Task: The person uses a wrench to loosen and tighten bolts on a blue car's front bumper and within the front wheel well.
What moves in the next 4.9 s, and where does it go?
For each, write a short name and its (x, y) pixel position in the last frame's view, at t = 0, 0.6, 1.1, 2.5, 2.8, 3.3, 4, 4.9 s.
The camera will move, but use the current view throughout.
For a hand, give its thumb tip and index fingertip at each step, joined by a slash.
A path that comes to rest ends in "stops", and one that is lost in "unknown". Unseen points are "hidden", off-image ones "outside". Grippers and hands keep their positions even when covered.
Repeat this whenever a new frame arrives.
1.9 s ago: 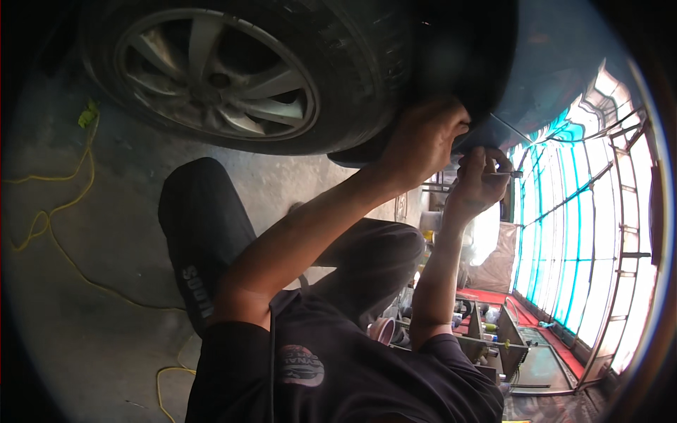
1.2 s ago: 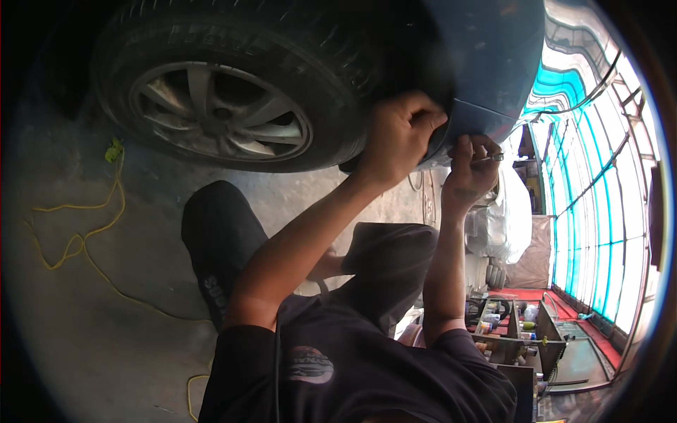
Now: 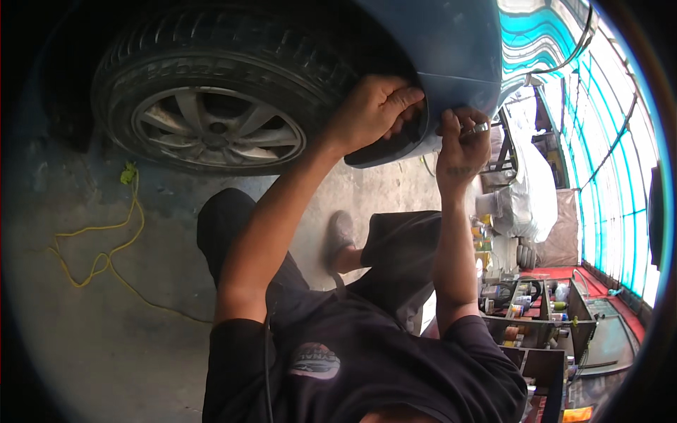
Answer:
silver combination wrench: (474, 130) (405, 201) (447, 162) (425, 185) (440, 166) (445, 143) (448, 139) (432, 118)
left hand: (425, 106)/(415, 105) (425, 96)/(417, 91) (422, 97)/(411, 89) (423, 95)/(411, 94) (420, 97)/(416, 112) (420, 93)/(420, 110) (423, 95)/(419, 107) (410, 92)/(414, 92)
right hand: (448, 114)/(454, 114) (399, 200)/(392, 208) (424, 164)/(425, 163) (432, 196)/(414, 190) (443, 185)/(429, 175) (455, 177)/(452, 158) (461, 182)/(459, 150) (444, 166)/(446, 121)

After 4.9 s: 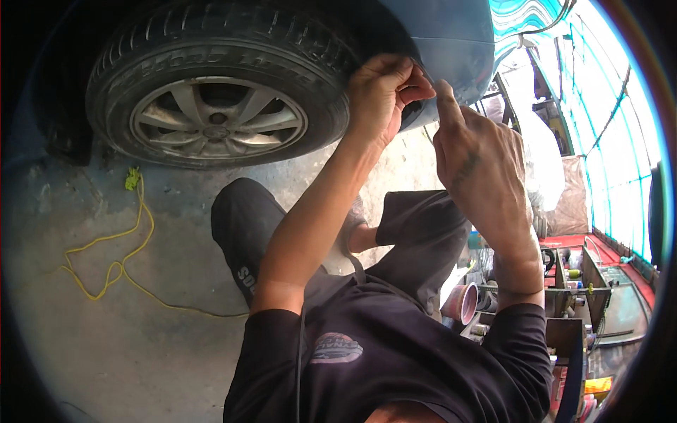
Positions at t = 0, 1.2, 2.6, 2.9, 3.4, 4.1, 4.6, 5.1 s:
silver combination wrench: (432, 84) (430, 86) (429, 96) (428, 99) (432, 97) (434, 98) (427, 94) (432, 97)
right hand: (449, 130)/(446, 85) (442, 127)/(431, 98) (434, 139)/(438, 111) (439, 152)/(440, 124) (446, 138)/(441, 108) (441, 141)/(436, 114) (429, 132)/(435, 104) (439, 140)/(435, 107)

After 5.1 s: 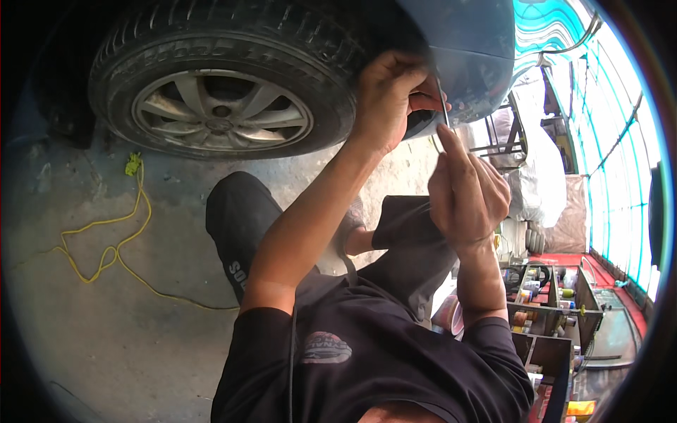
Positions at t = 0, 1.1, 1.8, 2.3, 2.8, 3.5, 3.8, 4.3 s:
silver combination wrench: (444, 110) (440, 99) (417, 102) (439, 171) (468, 191) (452, 178) (469, 177) (464, 182)
left hand: (422, 67)/(428, 65) (419, 65)/(424, 67) (410, 67)/(412, 64) (355, 164)/(357, 149) (356, 158)/(356, 143) (359, 139)/(348, 125) (359, 140)/(354, 130) (358, 153)/(351, 140)
right hand: (447, 155)/(447, 121) (436, 154)/(435, 115) (427, 154)/(430, 124) (448, 205)/(448, 190) (472, 217)/(468, 206) (459, 204)/(455, 196) (472, 200)/(468, 193) (466, 187)/(463, 180)

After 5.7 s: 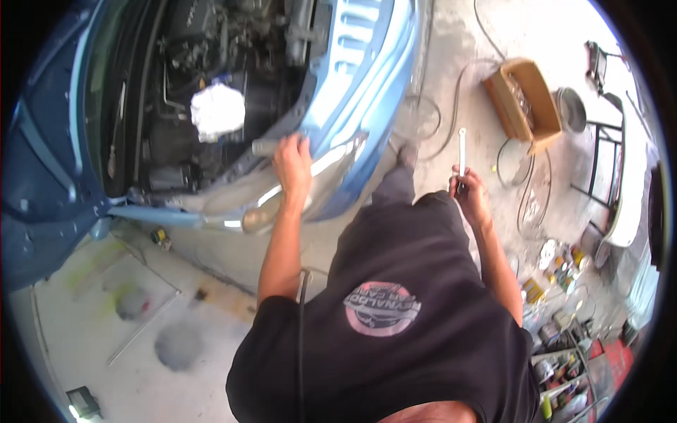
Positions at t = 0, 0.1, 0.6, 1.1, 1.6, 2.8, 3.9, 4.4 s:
silver combination wrench: (462, 159) (473, 132) (459, 15) outside outside outside hidden outside
left hand: (302, 140)/(297, 136) (302, 140)/(297, 138) (459, 19)/(469, 25) outside outside outside unknown
right hand: (463, 176)/(454, 168) (472, 150)/(464, 143) (481, 33)/(473, 36) outside outside outside stops

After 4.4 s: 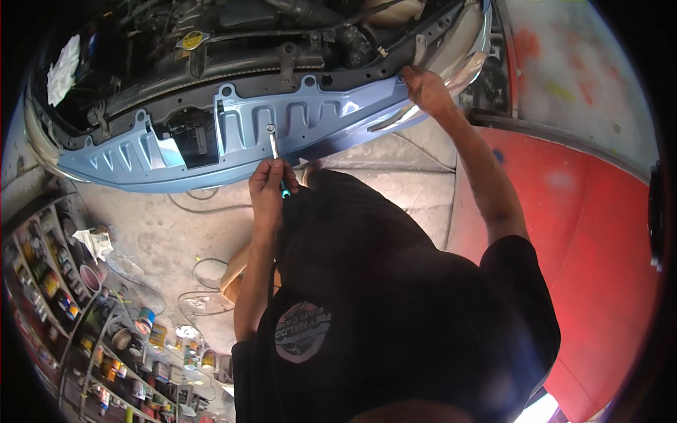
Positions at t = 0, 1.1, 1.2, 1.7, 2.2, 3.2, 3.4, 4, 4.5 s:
silver combination wrench: (276, 155) (331, 149) (335, 146) (403, 107) (407, 84) (397, 90) (398, 88) (399, 87) (385, 99)
left hand: (278, 160)/(289, 168) (332, 153)/(340, 160) (337, 150)/(343, 155) (398, 122)/(398, 122) (394, 74)/(392, 71) (391, 74)/(387, 73) stops
right hand: (407, 80)/(406, 75) (397, 80)/(394, 71) (397, 78)/(394, 70) (404, 111)/(394, 112) (414, 93)/(411, 90) (403, 105)/(398, 106) (405, 97)/(403, 98) (406, 96)/(403, 98) (384, 107)/(378, 106)

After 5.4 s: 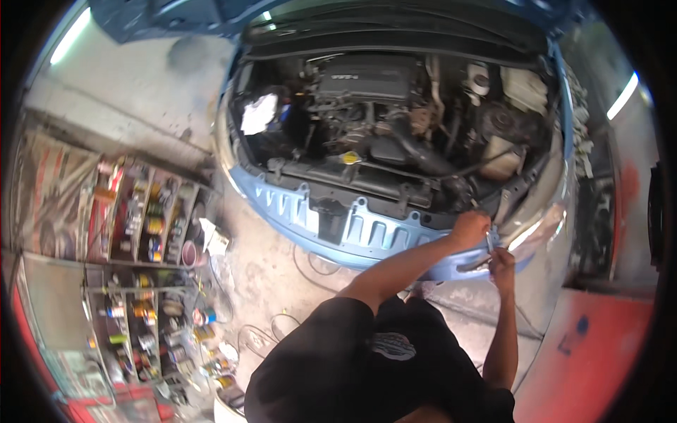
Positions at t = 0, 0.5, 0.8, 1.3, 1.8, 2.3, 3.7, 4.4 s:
right hand: (493, 252)/(489, 254) (486, 249)/(482, 246) (499, 246)/(496, 252) (483, 248)/(479, 246) (504, 242)/(501, 248) (503, 245)/(499, 252) (493, 251)/(488, 255) (478, 248)/(474, 250)

